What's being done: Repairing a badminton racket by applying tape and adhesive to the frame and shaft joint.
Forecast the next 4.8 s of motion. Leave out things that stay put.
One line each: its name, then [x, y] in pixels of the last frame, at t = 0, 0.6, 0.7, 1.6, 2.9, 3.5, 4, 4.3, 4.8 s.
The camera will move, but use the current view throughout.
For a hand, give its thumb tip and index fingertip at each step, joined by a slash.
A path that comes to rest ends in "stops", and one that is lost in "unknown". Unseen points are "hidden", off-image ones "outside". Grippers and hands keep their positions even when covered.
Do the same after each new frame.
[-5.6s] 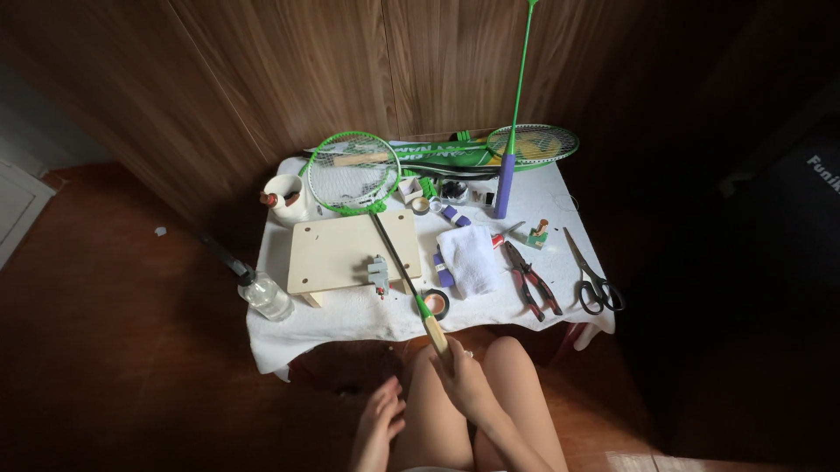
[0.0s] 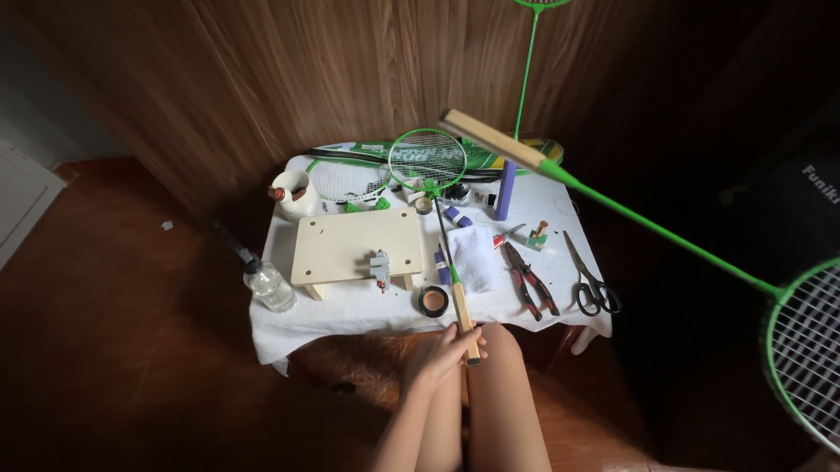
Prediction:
green-shafted badminton racket with bare wooden handle: hidden [535, 228] [495, 222] [379, 265] [416, 236] [447, 252] [438, 249] [434, 252] [428, 252]
green nail polish bottle: [537, 240] [537, 240] [537, 240] [537, 240] [478, 302] [469, 318] [463, 315] [460, 318] [453, 315]
gold nail polish cap with brush: [542, 227] [542, 227] hidden hidden [495, 278] [480, 291] [468, 287] [466, 289] [458, 289]
left hand: [459, 331]/[462, 334] [398, 291]/[394, 292] [400, 269]/[380, 242] [373, 349]/[378, 351] [421, 296]/[447, 282] [460, 322]/[471, 323] [448, 319]/[456, 337] [444, 321]/[448, 338] [440, 323]/[449, 325]

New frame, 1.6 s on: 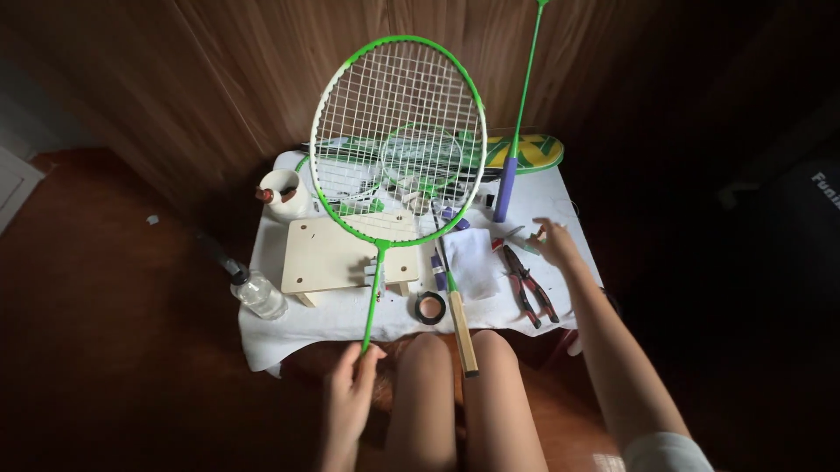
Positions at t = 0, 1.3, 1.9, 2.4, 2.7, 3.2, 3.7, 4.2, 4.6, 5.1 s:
green-shafted badminton racket with bare wooden handle: [379, 265] [418, 238] [452, 255] [442, 252] [438, 255] [431, 254] [388, 260] [379, 256] [380, 256] [392, 252]
green nail polish bottle: [535, 244] [485, 313] [475, 329] [468, 328] [465, 331] [458, 328] [436, 285] [411, 256] stops
gold nail polish cap with brush: hidden [503, 285] [486, 298] [474, 296] [472, 299] [463, 298] [445, 265] [411, 241] [410, 240] [410, 228]
left hand: [373, 354]/[378, 355] [424, 304]/[451, 287] [465, 331]/[477, 332] [452, 328]/[460, 346] [448, 329]/[452, 347] [444, 330]/[453, 332] [415, 329]/[414, 304] [406, 327]/[407, 330] [405, 329]/[406, 333] [410, 322]/[414, 324]
right hand: [527, 239]/[536, 219] [503, 292]/[506, 274] [479, 311]/[479, 295] [477, 297]/[474, 255] [477, 300]/[469, 256] [465, 308]/[458, 257] [435, 292]/[436, 279] [405, 261]/[414, 233] [405, 250]/[410, 235] [407, 241]/[409, 230]

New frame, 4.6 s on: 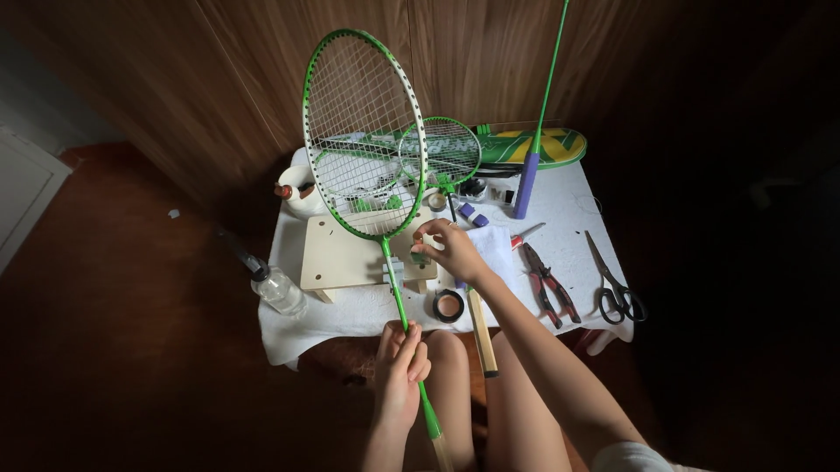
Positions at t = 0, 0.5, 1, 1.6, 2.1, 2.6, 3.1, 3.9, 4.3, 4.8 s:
green-shafted badminton racket with bare wooden handle: [388, 256] [401, 252] [387, 227] [395, 226] [435, 234] [436, 234] stops
gold nail polish cap with brush: [419, 239] [419, 226] [421, 225] [458, 209] [484, 243] [479, 243] [482, 238] [486, 244] [487, 253] [485, 252]
left hand: [413, 329]/[414, 333] [419, 322]/[422, 324] [404, 299]/[406, 295] [410, 300]/[414, 297] [445, 318]/[446, 312] [447, 318]/[448, 312] stops
right hand: [414, 249]/[419, 234] [416, 239]/[418, 229] [423, 227]/[422, 213] [467, 217]/[467, 208] [493, 253]/[502, 242] [486, 251]/[495, 241] [490, 246]/[497, 240] [496, 246]/[501, 242] [497, 255]/[503, 251] [494, 257]/[501, 252]

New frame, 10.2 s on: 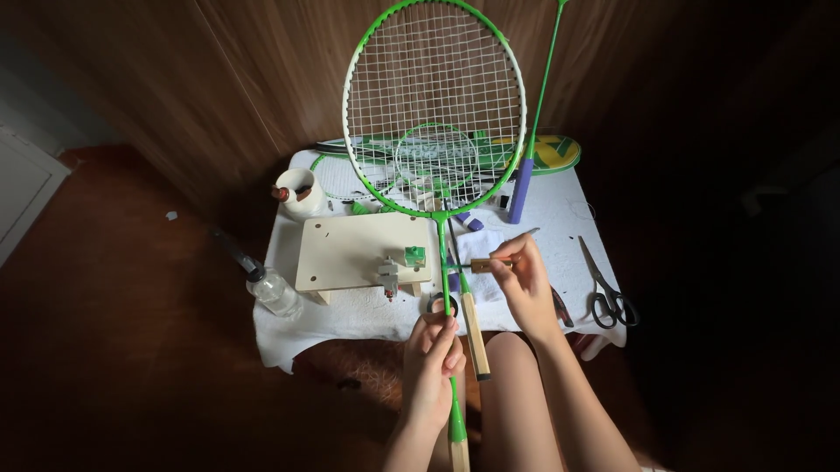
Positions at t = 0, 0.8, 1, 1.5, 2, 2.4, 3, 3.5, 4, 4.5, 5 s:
left hand: [452, 322]/[451, 322] [454, 327]/[445, 322] [454, 327]/[446, 322] [435, 321]/[441, 325] [443, 322]/[447, 328] [443, 322]/[447, 327] [442, 322]/[449, 328] [438, 324]/[451, 328] [441, 324]/[450, 332] [447, 326]/[449, 332] [448, 325]/[450, 332]
right hand: [493, 265]/[499, 258] [490, 257]/[495, 253] [496, 261]/[500, 256] [498, 261]/[504, 255] [490, 261]/[496, 254] [493, 261]/[498, 256] [506, 254]/[510, 255] [490, 250]/[491, 252] stops

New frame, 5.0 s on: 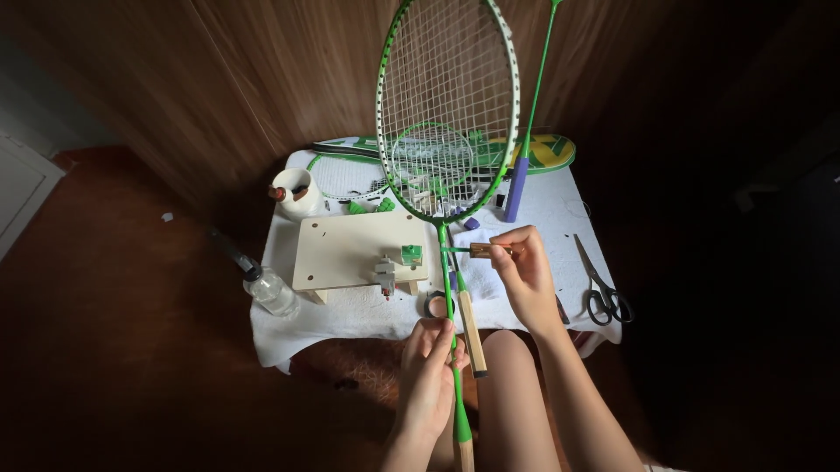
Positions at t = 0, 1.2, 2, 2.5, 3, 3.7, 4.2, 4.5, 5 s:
gold nail polish cap with brush: [483, 250] [486, 248] [489, 257] [486, 255] [482, 269] [479, 258] [476, 255] [491, 263] [485, 265]
right hand: [495, 251]/[499, 247] [495, 261]/[497, 247] [497, 265]/[501, 253] [495, 266]/[499, 253] [491, 277]/[495, 264] [491, 268]/[492, 255] [487, 265]/[487, 252] [502, 263]/[499, 255] [495, 272]/[496, 260]

